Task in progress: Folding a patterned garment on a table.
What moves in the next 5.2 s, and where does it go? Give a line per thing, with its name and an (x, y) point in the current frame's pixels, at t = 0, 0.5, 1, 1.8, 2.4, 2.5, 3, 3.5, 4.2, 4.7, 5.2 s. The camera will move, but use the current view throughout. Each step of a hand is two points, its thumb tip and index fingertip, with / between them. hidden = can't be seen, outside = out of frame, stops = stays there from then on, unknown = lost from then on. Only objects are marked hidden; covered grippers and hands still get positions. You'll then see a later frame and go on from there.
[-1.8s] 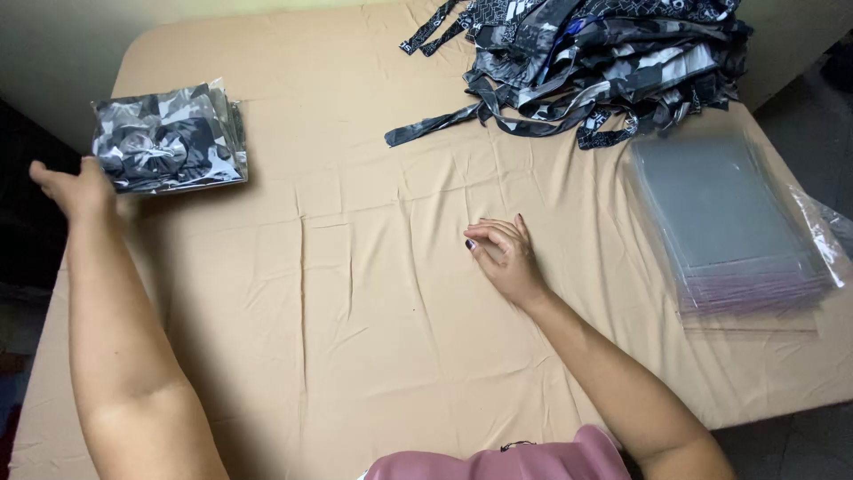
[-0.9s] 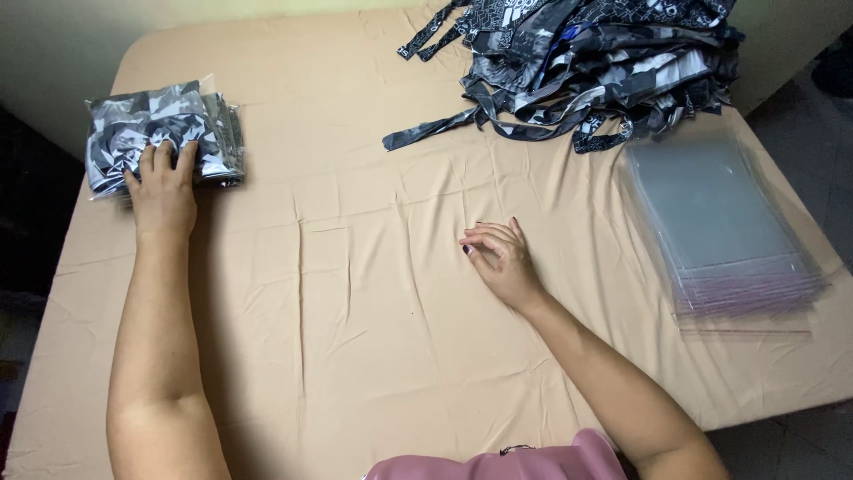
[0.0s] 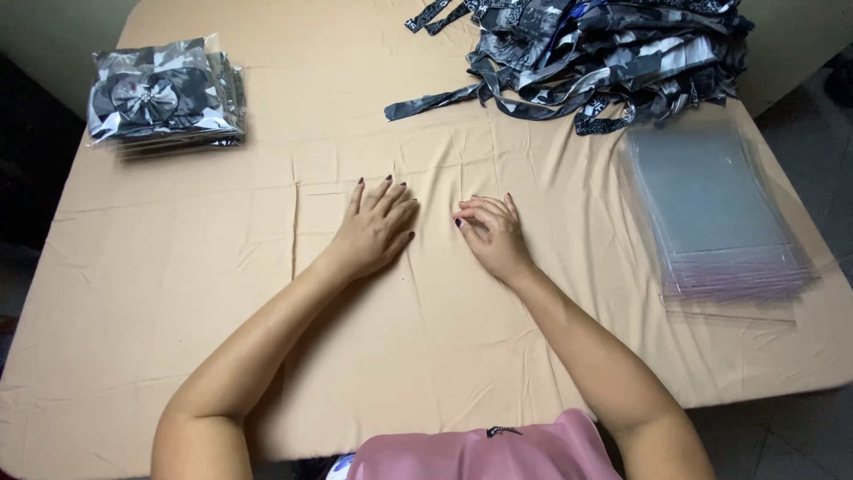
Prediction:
black adidas-print romper: (517, 4) (517, 4) (517, 4) (517, 4) (517, 4) (517, 4) (517, 4) (517, 4) outside outside hidden
left hand: (412, 237)/(416, 204) (413, 233)/(415, 204) (411, 235)/(414, 208) (411, 233)/(413, 207) (411, 234)/(414, 207) (411, 234)/(413, 207) (411, 233)/(413, 205) (410, 233)/(412, 206) (410, 234)/(413, 209) (412, 234)/(414, 206) (400, 217)/(388, 179)
right hand: (461, 224)/(458, 220) (474, 188)/(465, 180) (508, 84)/(514, 52) (554, 44)/(552, 38) (519, 44)/(528, 22) (504, 49)/(519, 11) (496, 50)/(511, 31) (486, 50)/(508, 36) (493, 49)/(511, 25) (487, 25)/(491, 5) (504, 51)/(481, 31)

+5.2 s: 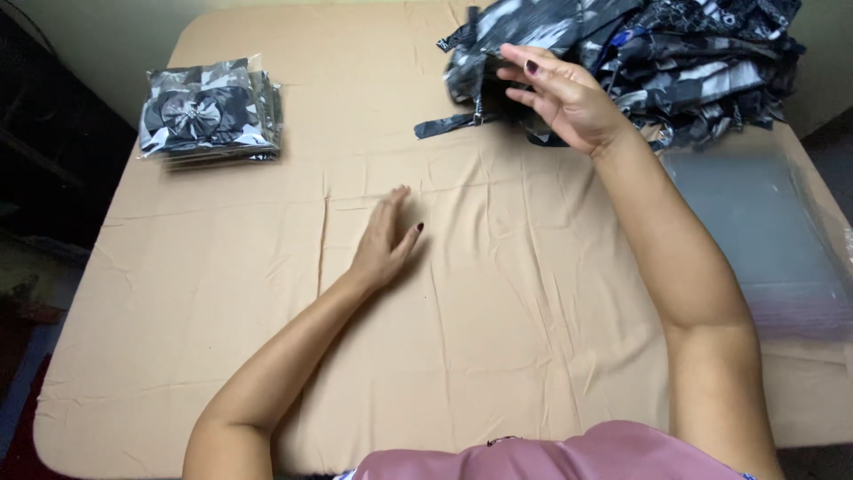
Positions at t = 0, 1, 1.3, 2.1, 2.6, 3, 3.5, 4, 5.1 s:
black adidas-print romper: (520, 47) (465, 286) (456, 293) (452, 296) (459, 299) (456, 290) (455, 292) (465, 289) (467, 293)
left hand: (417, 227)/(408, 190) (398, 188)/(389, 209) (390, 215)/(391, 188) (404, 180)/(409, 157) (465, 263)/(478, 235) (469, 232)/(471, 224) (475, 238)/(475, 234) (470, 227)/(467, 236) (473, 240)/(468, 241)
right hand: (528, 70)/(506, 50) (608, 98)/(580, 77) (482, 194)/(474, 172) (465, 180)/(468, 179) (512, 216)/(511, 214) (495, 247)/(501, 223) (496, 240)/(483, 231) (498, 145)/(497, 149) (463, 163)/(488, 175)

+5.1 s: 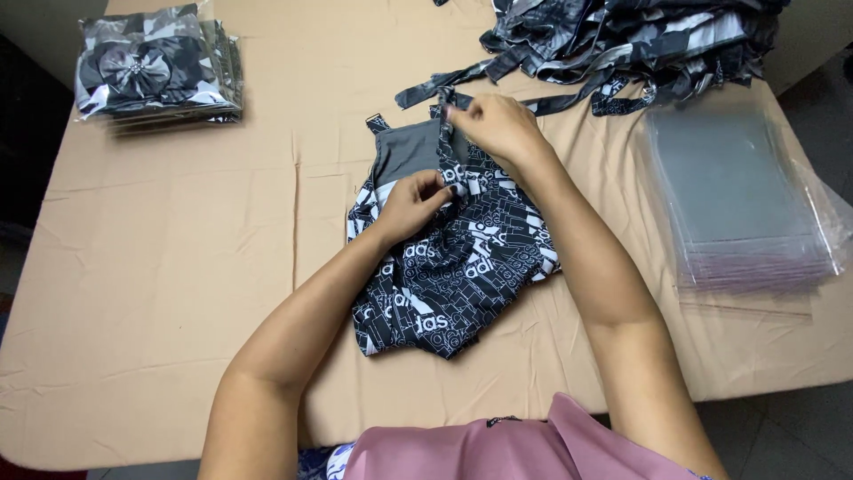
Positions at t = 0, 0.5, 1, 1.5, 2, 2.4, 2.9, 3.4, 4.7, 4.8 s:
left hand: (452, 194)/(446, 196) (458, 206)/(450, 202) (458, 210)/(448, 212) (425, 160)/(432, 141) (426, 152)/(425, 164) (443, 175)/(429, 167) (433, 128)/(441, 116) (429, 106)/(430, 99) (440, 134)/(442, 118) (441, 138)/(435, 110)
right hand: (440, 111)/(466, 125) (435, 120)/(435, 130) outside/(464, 11) (446, 181)/(444, 192) (455, 175)/(446, 177) (438, 161)/(433, 152) (468, 139)/(464, 125) (469, 139)/(464, 129) (456, 137)/(453, 139) (455, 140)/(451, 141)

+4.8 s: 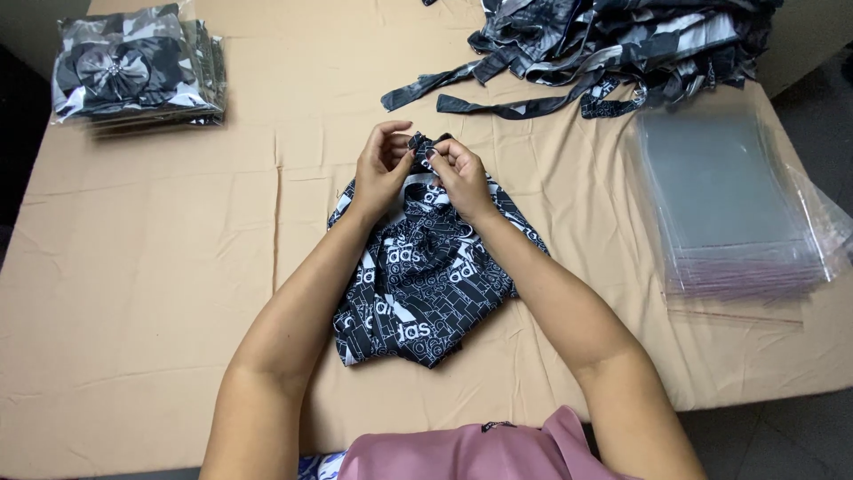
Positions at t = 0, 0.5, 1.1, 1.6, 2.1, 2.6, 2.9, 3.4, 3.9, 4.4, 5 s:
left hand: (414, 152)/(407, 123) (398, 135)/(384, 112) (410, 140)/(404, 120) (407, 135)/(401, 121) (414, 145)/(406, 123) (418, 149)/(410, 125) (420, 153)/(414, 125) (418, 154)/(414, 126) (423, 161)/(420, 130) (419, 159)/(424, 134) (432, 166)/(438, 146)
right hand: (428, 153)/(424, 154) (428, 152)/(426, 154) (426, 161)/(427, 157) (427, 158)/(429, 159) (420, 162)/(417, 165) (425, 162)/(423, 168) (426, 159)/(423, 166) (432, 154)/(429, 159) (431, 151)/(429, 136) (430, 149)/(430, 143) (443, 142)/(443, 137)

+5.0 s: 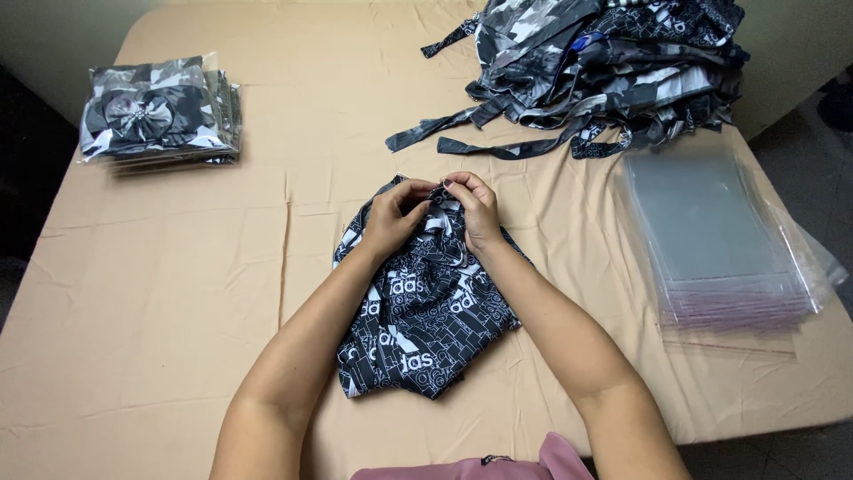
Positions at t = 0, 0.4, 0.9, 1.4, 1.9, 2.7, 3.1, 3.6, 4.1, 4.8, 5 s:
left hand: (436, 204)/(442, 185) (432, 203)/(436, 184) (419, 193)/(415, 172) (424, 199)/(426, 179) (424, 193)/(428, 182) (427, 196)/(424, 171) (428, 195)/(428, 187) (432, 200)/(431, 194) (429, 197)/(429, 189) stops
right hand: (447, 182)/(447, 177) (451, 174)/(449, 168) (431, 196)/(440, 175) (435, 193)/(443, 174) (438, 188)/(441, 172) (432, 196)/(433, 185) (442, 187)/(441, 189) (441, 192)/(443, 199) (433, 191)/(441, 192) (433, 189)/(435, 176) (433, 191)/(435, 178)

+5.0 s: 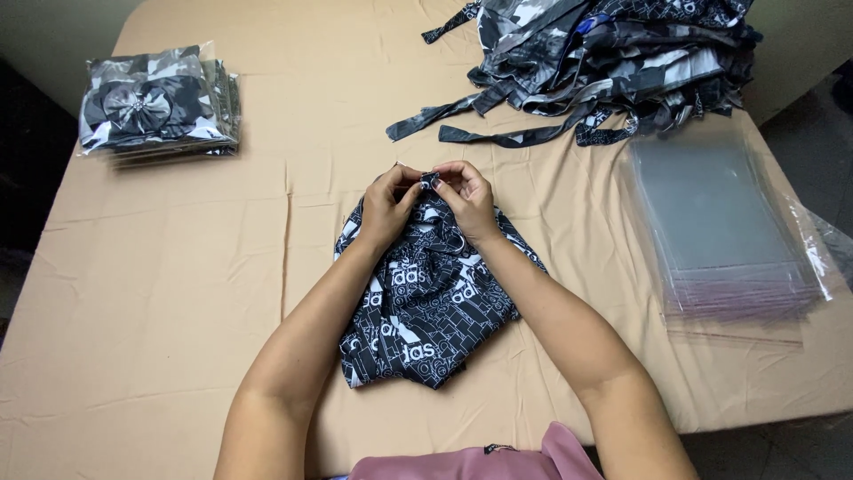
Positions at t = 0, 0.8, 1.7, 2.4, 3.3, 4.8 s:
left hand: (422, 185)/(423, 176) (419, 176)/(421, 172) (413, 176)/(413, 173) (413, 175)/(413, 175) (435, 201)/(437, 189) (335, 152)/(376, 145)
right hand: (430, 180)/(433, 167) (425, 185)/(428, 173) (428, 189)/(429, 184) (426, 192)/(427, 191) (444, 176)/(444, 175) (413, 239)/(418, 231)

